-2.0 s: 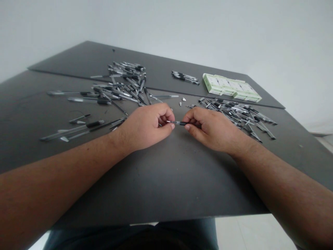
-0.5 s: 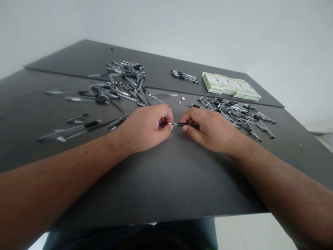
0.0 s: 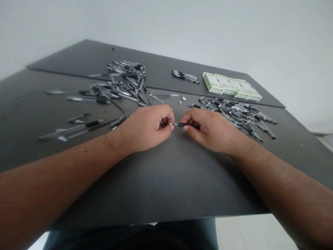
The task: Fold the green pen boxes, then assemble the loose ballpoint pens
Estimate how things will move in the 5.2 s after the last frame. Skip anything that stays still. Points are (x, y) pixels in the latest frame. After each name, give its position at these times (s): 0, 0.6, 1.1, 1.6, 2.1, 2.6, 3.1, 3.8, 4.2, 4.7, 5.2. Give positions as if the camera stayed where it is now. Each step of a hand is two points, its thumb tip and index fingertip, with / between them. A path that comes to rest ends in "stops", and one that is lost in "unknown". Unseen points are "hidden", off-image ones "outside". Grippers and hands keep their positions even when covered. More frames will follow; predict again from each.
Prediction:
clear pen with black grip: (182, 125) (186, 118) (186, 119) (186, 120) (185, 120) (185, 121) (185, 120) (185, 121) (185, 120) (185, 120) (182, 124)
silver cone pen tip: hidden hidden hidden hidden (142, 118) (142, 118) (145, 115) (161, 109) (167, 111) (172, 116) (175, 123)
left hand: (169, 127)/(169, 127) (147, 106)/(150, 106) (137, 119)/(137, 116) (138, 119)/(139, 116) (136, 120)/(137, 120) (138, 115)/(137, 119) (142, 113)/(145, 112) (160, 111)/(161, 111) (167, 112)/(165, 113) (170, 117)/(167, 117) (172, 123)/(170, 123)
right hand: (186, 128)/(181, 125) (190, 122)/(187, 120) (189, 123)/(187, 121) (189, 123)/(186, 121) (189, 123)/(186, 121) (189, 123)/(186, 121) (189, 124)/(186, 121) (189, 124)/(185, 121) (189, 123)/(186, 121) (188, 124)/(185, 121) (186, 127)/(181, 125)

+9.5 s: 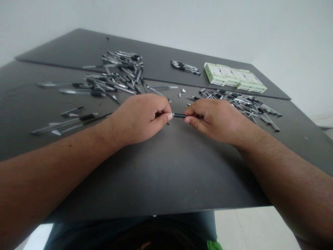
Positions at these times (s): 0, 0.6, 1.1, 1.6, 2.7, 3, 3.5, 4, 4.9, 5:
clear pen with black grip: (182, 116) (181, 116) (181, 116) (188, 102) (184, 111) (184, 112) stops
silver cone pen tip: (172, 115) (173, 115) (173, 114) (178, 97) (175, 108) (175, 111) (175, 113) stops
clear pen cap with black clip: (168, 124) (168, 124) (168, 124) (162, 120) (166, 111) (168, 110) (169, 113) (169, 115) (168, 114) (168, 112)
left hand: (168, 115)/(166, 119) (168, 115)/(166, 120) (167, 114)/(165, 118) (157, 120)/(163, 119) (159, 111)/(162, 111) (159, 111)/(162, 111) (160, 113)/(163, 112) (163, 115)/(166, 115) (167, 115)/(171, 111) (166, 115)/(170, 110)
right hand: (185, 118)/(182, 120) (184, 119)/(184, 122) (184, 118)/(184, 123) (190, 107)/(189, 111) (187, 114)/(185, 115) (188, 114)/(185, 116) (188, 116)/(184, 118) stops

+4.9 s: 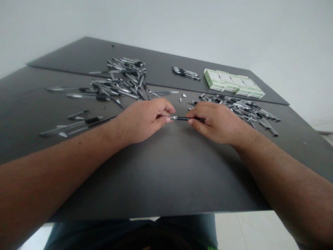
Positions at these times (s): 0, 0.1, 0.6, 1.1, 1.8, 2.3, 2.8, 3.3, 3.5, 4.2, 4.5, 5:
clear pen with black grip: (183, 119) (183, 118) (184, 116) (187, 116) (186, 117) (185, 118) (184, 117) (196, 98) (195, 83) (184, 77) stops
clear pen cap with black clip: (170, 117) (169, 116) (170, 114) (174, 113) (174, 115) (174, 117) (174, 115) (189, 91) (187, 78) hidden hidden hidden
left hand: (168, 119)/(172, 115) (168, 118)/(171, 114) (169, 116)/(166, 120) (167, 115)/(172, 118) (167, 118)/(166, 124) (167, 118)/(165, 126) (167, 116)/(166, 122) (166, 111)/(164, 114) (167, 115)/(166, 120) (169, 121)/(169, 126) (169, 123)/(169, 128) (173, 129)/(173, 132)
right hand: (189, 121)/(184, 122) (189, 121)/(184, 122) (188, 119)/(184, 121) (193, 117)/(189, 120) (192, 120)/(188, 123) (191, 120)/(187, 123) (190, 119)/(186, 122) (199, 105)/(195, 103) (198, 88)/(194, 86) (191, 78)/(190, 78) (189, 79)/(189, 80) (180, 97)/(178, 98)

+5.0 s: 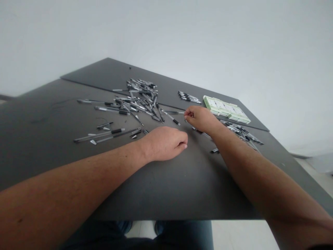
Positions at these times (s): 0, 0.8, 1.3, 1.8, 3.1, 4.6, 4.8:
clear pen barrel with black grip: hidden hidden hidden (205, 122) (203, 117) (197, 135) (200, 133)
thin ink refill: (175, 112) (175, 112) (175, 112) (175, 112) (182, 110) (178, 134) (178, 130)
thin ink refill: hidden hidden hidden hidden (186, 112) (183, 137) (181, 136)
left hand: (181, 145)/(181, 147) (180, 146)/(178, 149) (180, 146)/(178, 149) (179, 143)/(177, 146) (174, 113)/(173, 112) (174, 133)/(171, 135) (172, 129)/(172, 127)
right hand: (186, 118)/(184, 117) (209, 132)/(206, 131) (207, 136)/(202, 135) (210, 128)/(202, 123) (208, 124)/(201, 119) (189, 136)/(188, 136) (191, 133)/(190, 136)

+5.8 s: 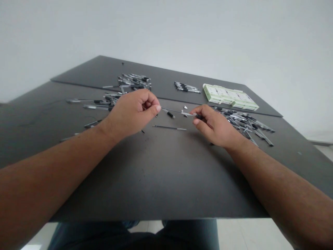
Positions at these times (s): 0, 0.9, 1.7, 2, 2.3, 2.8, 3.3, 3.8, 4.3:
clear pen barrel with black grip: (199, 116) (197, 115) (197, 115) (196, 116) (188, 122) (180, 127) (180, 129) (187, 121) (186, 122)
thin ink refill: (174, 111) (173, 109) (174, 110) (174, 111) (176, 121) (173, 127) (173, 129) (179, 119) (179, 119)
left hand: (156, 107)/(155, 109) (154, 104)/(153, 107) (154, 105)/(153, 107) (157, 109)/(154, 110) (165, 121)/(163, 122) (169, 129)/(170, 125) (168, 129)/(168, 128) (137, 120)/(142, 118) (118, 128)/(117, 129)
right hand: (193, 121)/(191, 117) (197, 117)/(192, 117) (197, 117)/(192, 117) (195, 118)/(190, 118) (189, 124)/(182, 122) (183, 129)/(179, 127) (183, 131)/(179, 130) (189, 124)/(186, 124) (189, 125)/(186, 124)

